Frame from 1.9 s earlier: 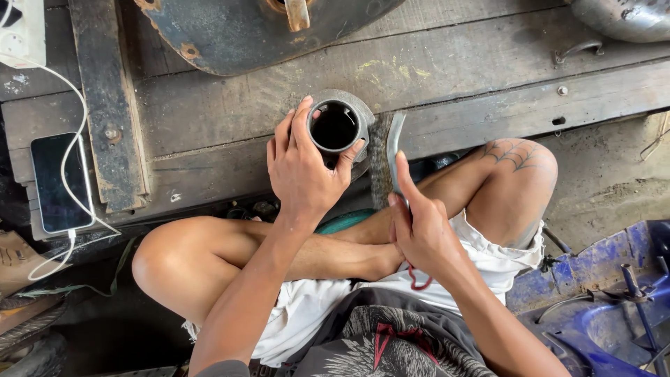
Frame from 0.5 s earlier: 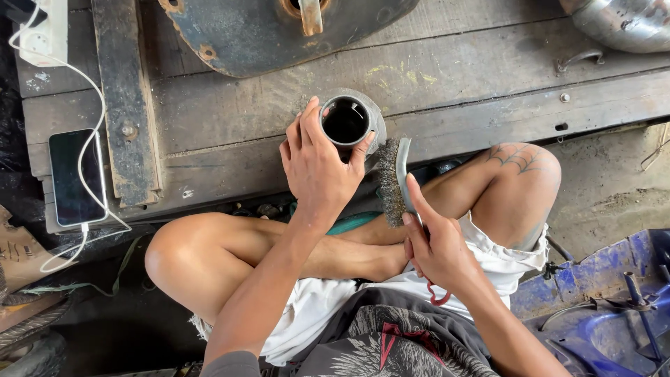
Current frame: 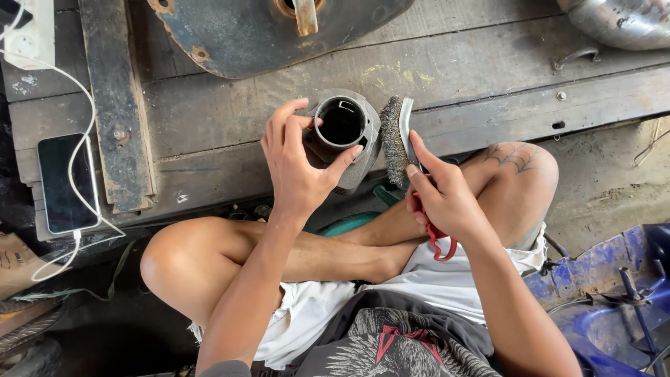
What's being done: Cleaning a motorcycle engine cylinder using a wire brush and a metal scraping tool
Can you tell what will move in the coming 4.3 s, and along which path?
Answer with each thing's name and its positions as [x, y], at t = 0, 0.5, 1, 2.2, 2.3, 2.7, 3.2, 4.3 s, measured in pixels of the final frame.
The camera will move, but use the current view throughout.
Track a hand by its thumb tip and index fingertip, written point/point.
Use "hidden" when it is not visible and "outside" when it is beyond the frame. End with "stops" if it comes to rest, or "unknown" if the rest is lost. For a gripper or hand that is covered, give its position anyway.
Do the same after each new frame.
wire brush with red handle: [404, 157] [396, 188] [395, 175] [421, 174] [414, 165] [398, 114] [396, 151] [394, 127]
left hand: [362, 147]/[317, 128] [366, 144]/[322, 126] [368, 144]/[324, 144] [366, 142]/[311, 124] [368, 142]/[306, 104] [375, 132]/[338, 98] [375, 129]/[337, 99] [366, 121]/[329, 99]
right hand: [411, 171]/[407, 132] [405, 212]/[400, 171] [406, 203]/[402, 162] [425, 196]/[425, 156] [419, 177]/[422, 141] [400, 132]/[408, 103] [396, 181]/[407, 145] [399, 153]/[402, 117]

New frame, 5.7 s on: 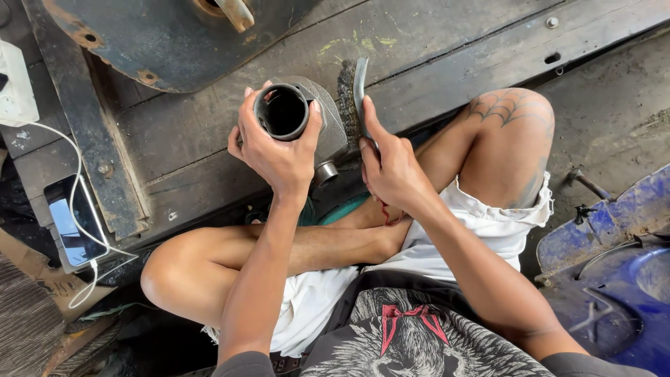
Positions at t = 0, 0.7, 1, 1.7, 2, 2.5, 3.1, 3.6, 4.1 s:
wire brush with red handle: [356, 115] [352, 95] [361, 120] [369, 141] [369, 139] [382, 117] [370, 127] [364, 153] [362, 186]
right hand: [366, 144]/[363, 103] [363, 116]/[355, 77] [368, 143]/[366, 106] [370, 164]/[380, 126] [370, 160]/[384, 123] [376, 134]/[402, 101] [364, 154]/[387, 113] [364, 179]/[378, 133] [371, 212]/[376, 161]

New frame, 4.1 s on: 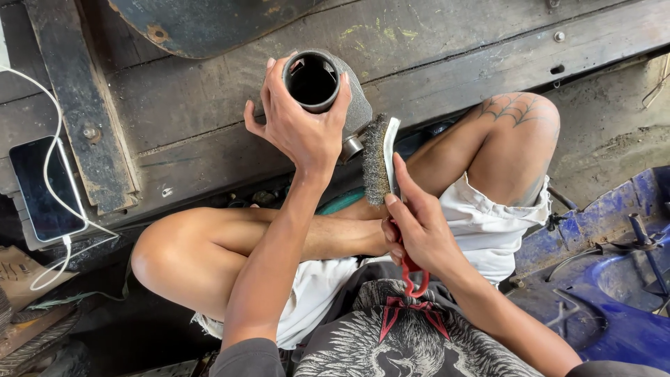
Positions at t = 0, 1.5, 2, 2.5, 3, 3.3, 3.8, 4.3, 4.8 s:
wire brush with red handle: [382, 173] [384, 125] [384, 139] [373, 134] [368, 135] [368, 136] [365, 136] [371, 134] [383, 120]
right hand: [391, 198]/[397, 149] [380, 160]/[386, 141] [368, 166]/[380, 151] [364, 161]/[373, 153] [362, 162]/[367, 154] [361, 161]/[366, 155] [361, 159]/[366, 153] [362, 165]/[368, 162] [368, 151]/[373, 157]

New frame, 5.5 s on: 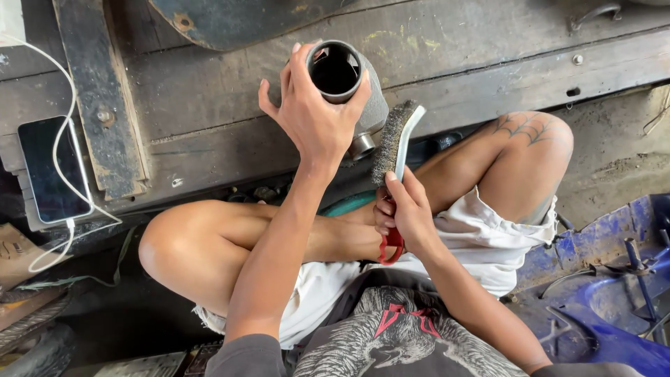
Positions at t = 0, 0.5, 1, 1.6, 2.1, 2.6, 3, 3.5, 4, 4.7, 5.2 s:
wire brush with red handle: [395, 153] [392, 154] [393, 151] [397, 122] [398, 80] [395, 164] [396, 131] [395, 146] [398, 101] [395, 134] [396, 152]
left hand: [365, 78]/[313, 51] [366, 77]/[313, 52] [367, 77]/[315, 53] [369, 82]/[328, 44] stops
right hand: [388, 173]/[390, 185] [386, 171]/[391, 183] [388, 163]/[394, 175] [393, 135]/[397, 150] [393, 94]/[397, 107] [393, 175]/[401, 191] [392, 145]/[396, 159] [393, 159]/[398, 174] [391, 116]/[397, 130] [390, 148]/[397, 161] [398, 166]/[407, 181]

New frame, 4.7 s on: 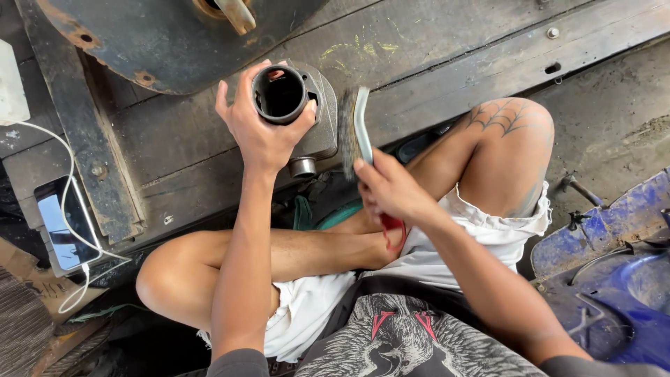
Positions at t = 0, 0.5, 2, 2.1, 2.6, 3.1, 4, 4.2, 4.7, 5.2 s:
wire brush with red handle: [357, 145] [359, 163] [354, 141] [352, 113] [353, 152] [353, 109] [333, 86] [340, 114] [334, 82] [342, 108]
right hand: [355, 159]/[364, 171] [363, 177]/[374, 190] [353, 158]/[360, 170] [351, 133]/[358, 143] [351, 169]/[358, 181] [362, 129]/[357, 114] [347, 106]/[337, 64] [356, 147]/[346, 98] [345, 101]/[340, 58] [355, 134]/[349, 89]

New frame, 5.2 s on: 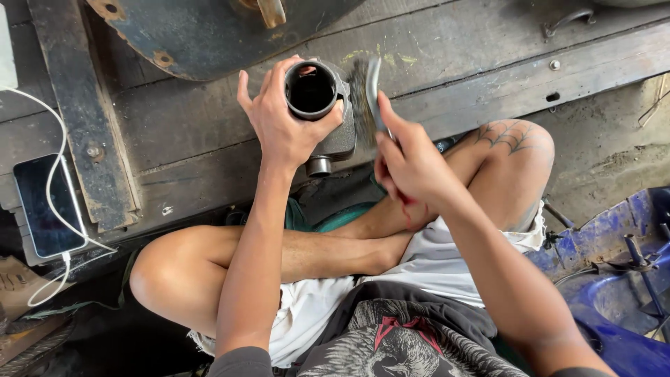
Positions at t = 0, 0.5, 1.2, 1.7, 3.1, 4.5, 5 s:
wire brush with red handle: [370, 110] [374, 150] [369, 107] [374, 164] [399, 187] [375, 127] [383, 126]
left hand: [342, 103]/[302, 65] [341, 102]/[301, 65] [341, 102]/[301, 65] [341, 104]/[302, 66] [342, 107]/[286, 78] [329, 108]/[286, 79] [316, 110]/[283, 68]
right hand: [381, 137]/[376, 92] [385, 177]/[381, 129] [379, 138]/[372, 93] [386, 190]/[381, 140] [417, 213]/[406, 162] [393, 152]/[374, 111] [399, 170]/[390, 115]

